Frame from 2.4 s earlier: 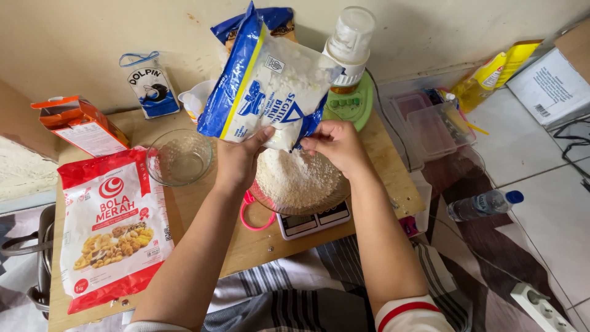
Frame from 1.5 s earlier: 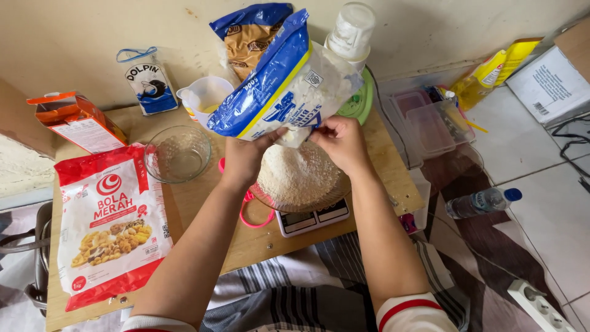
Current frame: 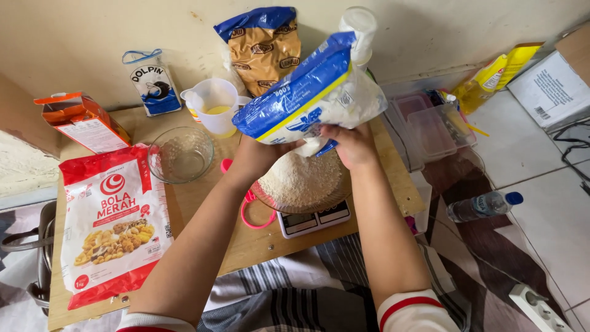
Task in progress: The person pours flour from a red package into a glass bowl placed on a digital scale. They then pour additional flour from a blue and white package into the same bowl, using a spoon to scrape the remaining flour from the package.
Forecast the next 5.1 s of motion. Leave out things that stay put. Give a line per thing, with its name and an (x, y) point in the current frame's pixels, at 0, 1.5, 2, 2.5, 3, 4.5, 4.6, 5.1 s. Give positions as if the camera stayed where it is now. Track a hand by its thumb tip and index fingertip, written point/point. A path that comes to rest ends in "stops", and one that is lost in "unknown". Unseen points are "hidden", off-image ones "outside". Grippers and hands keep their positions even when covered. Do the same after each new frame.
blue and white flour bag: (309, 100) (301, 89) (304, 90) (309, 102) (311, 100) (309, 87) (309, 87) (313, 85)
left hand: (303, 140)/(291, 113) (300, 130)/(283, 103) (294, 130)/(283, 104) (297, 129)/(286, 105) (292, 127)/(281, 106) (300, 123)/(293, 104) (299, 120)/(294, 99) (302, 126)/(296, 104)
right hand: (315, 124)/(326, 85) (303, 146)/(313, 105) (306, 129)/(314, 113) (311, 132)/(319, 117) (314, 137)/(330, 113) (317, 109)/(325, 69) (318, 108)/(328, 71) (328, 105)/(333, 67)

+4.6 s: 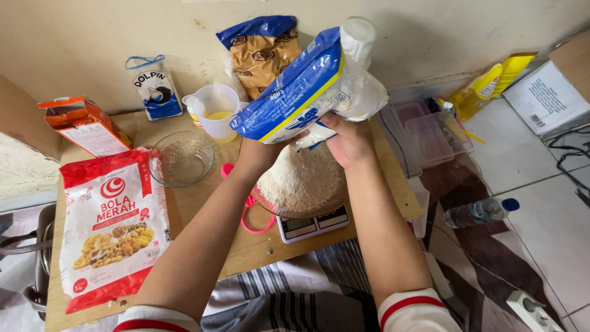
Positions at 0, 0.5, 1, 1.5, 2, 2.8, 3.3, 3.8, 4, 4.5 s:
left hand: (299, 126)/(294, 105) (302, 132)/(296, 110) (313, 116)/(296, 94) (297, 104)/(291, 91) (293, 109)/(283, 88) (300, 117)/(287, 100) (297, 118)/(287, 109) (299, 117)/(291, 108) (295, 115)/(286, 104) (294, 111)/(281, 99)
right hand: (318, 114)/(328, 78) (327, 111)/(333, 75) (333, 103)/(340, 66) (329, 106)/(337, 68) (309, 120)/(323, 78) (307, 128)/(314, 113) (314, 125)/(324, 102) (309, 134)/(319, 110) (309, 124)/(321, 102) (321, 117)/(327, 76)

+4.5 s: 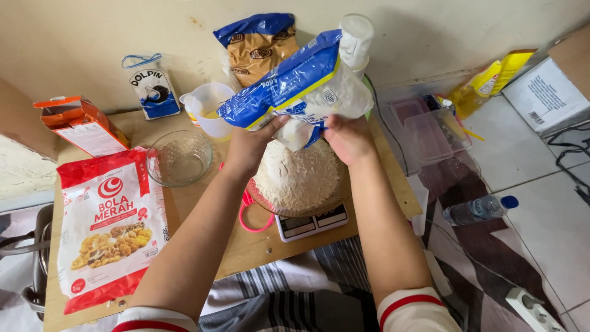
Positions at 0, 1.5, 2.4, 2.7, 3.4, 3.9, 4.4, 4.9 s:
blue and white flour bag: (297, 90) (302, 85) (294, 83) (300, 88) (281, 85) (260, 89) (251, 99) (234, 98)
metal spoon: hidden hidden hidden hidden (376, 188) (367, 173) (399, 161) (335, 173)
left hand: (291, 110)/(279, 97) (308, 115)/(291, 97) (292, 115)/(278, 94) (300, 119)/(286, 97) (276, 112)/(269, 97) (260, 114)/(268, 106) (256, 125)/(263, 116) (238, 122)/(246, 115)
right hand: (319, 115)/(324, 74) (332, 92)/(335, 64) (314, 137)/(319, 136) (304, 140)/(306, 136) (372, 165)/(374, 157) (370, 183)/(375, 180) (400, 177)/(398, 176) (363, 191)/(354, 183)

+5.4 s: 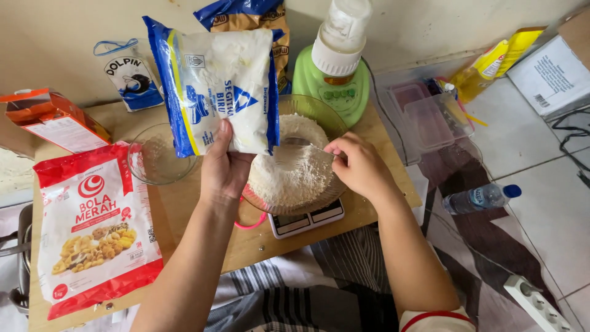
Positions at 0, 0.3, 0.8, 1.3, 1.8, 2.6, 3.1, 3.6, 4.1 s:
blue and white flour bag: (217, 89) (223, 90) (234, 90) (244, 88) (257, 91) (268, 93) (296, 93) stops
metal spoon: (315, 147) (323, 141) (339, 131) (341, 137) (372, 146) (363, 170) hidden hidden hidden
left hand: (220, 117)/(228, 107) (225, 117)/(230, 108) (234, 117)/(234, 106) (243, 118)/(234, 103) (259, 118)/(244, 102) (272, 124)/(254, 102) (293, 122)/(278, 101) (290, 120)/(276, 97) (306, 133)/(290, 110)
right hand: (339, 162)/(331, 154) (349, 156)/(339, 146) (360, 150)/(351, 140) (363, 156)/(356, 143) (377, 165)/(381, 152) (367, 171)/(369, 160) (312, 113)/(317, 73) (299, 114)/(325, 69) (303, 108)/(328, 74)

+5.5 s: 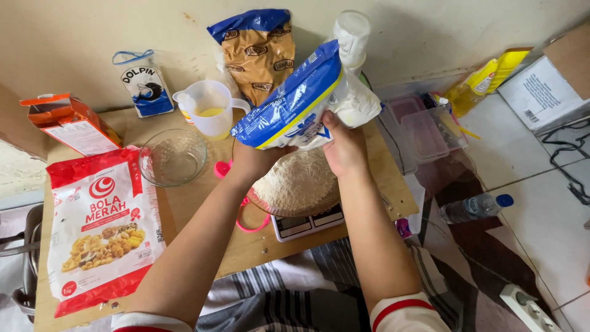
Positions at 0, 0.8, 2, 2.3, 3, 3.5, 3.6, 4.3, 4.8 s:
blue and white flour bag: (309, 101) (305, 92) (272, 120) (274, 119) (279, 121) (288, 120) (293, 119) (296, 126) (291, 130)
left hand: (292, 141)/(282, 119) (298, 125)/(289, 104) (247, 129)/(269, 125) (245, 127)/(279, 126) (264, 136)/(294, 133) (287, 157)/(308, 165) (311, 178)/(311, 182) (276, 114)/(283, 119) (280, 129)/(287, 129)
right hand: (320, 110)/(328, 88) (338, 88)/(332, 74) (296, 110)/(307, 136) (292, 91)/(301, 118) (291, 87)/(299, 112) (308, 67)/(312, 94) (307, 68)/(312, 94) (304, 74)/(312, 97) (299, 75)/(309, 100)

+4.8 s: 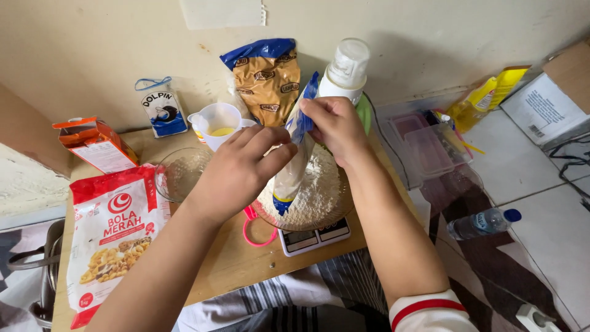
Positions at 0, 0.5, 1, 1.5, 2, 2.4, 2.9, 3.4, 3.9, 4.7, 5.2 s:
blue and white flour bag: (295, 149) (209, 214) (207, 229) (206, 234) (203, 232) (205, 233) (210, 232) (219, 232) (208, 215) (271, 130) (291, 120)
left hand: (285, 149)/(291, 149) (223, 258)/(228, 247) (212, 275)/(218, 267) (203, 284)/(211, 275) (197, 273)/(206, 269) (204, 281)/(210, 281) (207, 287)/(207, 292) (220, 289)/(226, 281) (200, 274)/(166, 250) (256, 168)/(228, 130) (272, 155)/(257, 110)
right hand: (301, 100)/(311, 122) (215, 185)/(254, 188) (212, 226)/(240, 231) (216, 276)/(227, 274) (210, 272)/(224, 267) (214, 277)/(231, 275) (218, 281)/(239, 281) (211, 227)/(247, 222) (205, 197)/(232, 199) (319, 126)/(315, 136) (327, 126)/(319, 127)

